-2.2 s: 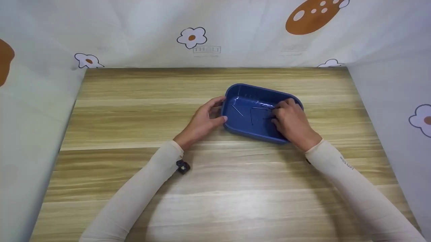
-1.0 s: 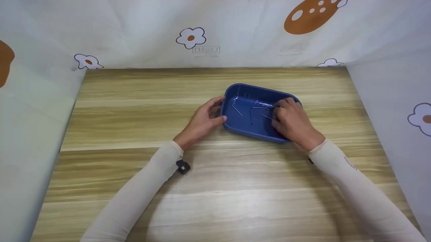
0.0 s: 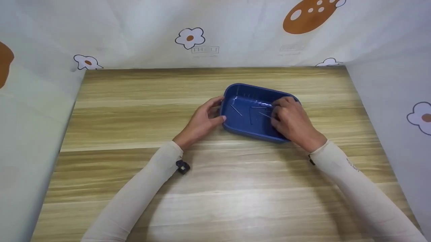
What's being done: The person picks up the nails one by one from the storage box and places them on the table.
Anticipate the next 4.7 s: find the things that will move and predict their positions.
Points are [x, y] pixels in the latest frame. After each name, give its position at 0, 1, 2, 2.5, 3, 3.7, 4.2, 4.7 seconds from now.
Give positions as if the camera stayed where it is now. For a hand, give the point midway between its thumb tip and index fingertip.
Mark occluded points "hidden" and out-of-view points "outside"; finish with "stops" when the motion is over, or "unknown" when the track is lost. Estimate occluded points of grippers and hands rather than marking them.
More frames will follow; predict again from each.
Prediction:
thin metal nail: [267, 116] [264, 117] [262, 121] [260, 122] [259, 125] [255, 130] [253, 133] [252, 135]
right hand: [273, 119] [271, 121] [268, 125] [267, 127] [266, 129] [262, 134] [262, 137] [260, 139]

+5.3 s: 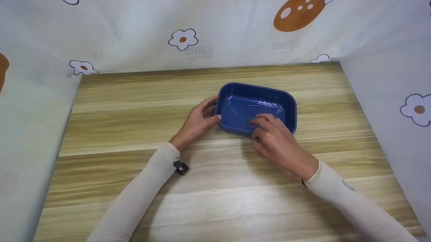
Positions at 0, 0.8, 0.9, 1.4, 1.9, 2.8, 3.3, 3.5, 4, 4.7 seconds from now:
thin metal nail: [246, 137] [242, 145] [242, 145] [238, 153] [236, 158] stops
right hand: [252, 141] [250, 148] [249, 150] [245, 156] [242, 160] [242, 158] [239, 159] stops

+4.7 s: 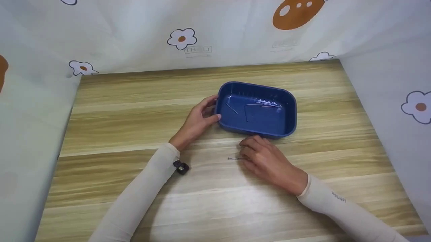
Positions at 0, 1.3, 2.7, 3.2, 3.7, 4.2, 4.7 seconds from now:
right hand: [239, 159] [240, 149] [250, 126] [252, 123] stops

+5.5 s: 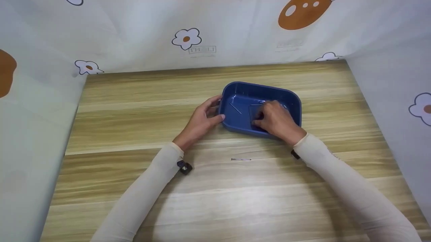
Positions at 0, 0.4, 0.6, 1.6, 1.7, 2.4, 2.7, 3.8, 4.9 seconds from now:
thin metal nail: [251, 114] [251, 114] [251, 114] [250, 113] [251, 113] [252, 114] [251, 114] [251, 117] [248, 128]
right hand: [252, 123] [253, 124] [252, 124] [252, 123] [253, 122] [257, 121] [258, 122] [259, 126] [256, 138]

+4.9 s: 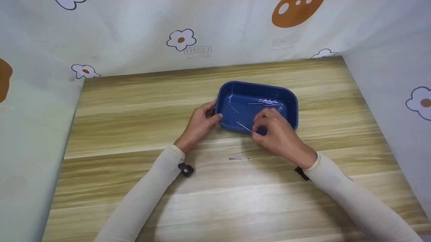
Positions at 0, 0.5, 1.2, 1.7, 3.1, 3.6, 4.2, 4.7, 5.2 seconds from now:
thin metal nail: [245, 127] [243, 134] [241, 138] [240, 140] [232, 154] [230, 157] stops
right hand: [253, 136] [252, 144] [249, 147] [248, 149] [240, 162] [238, 163] [236, 164] stops

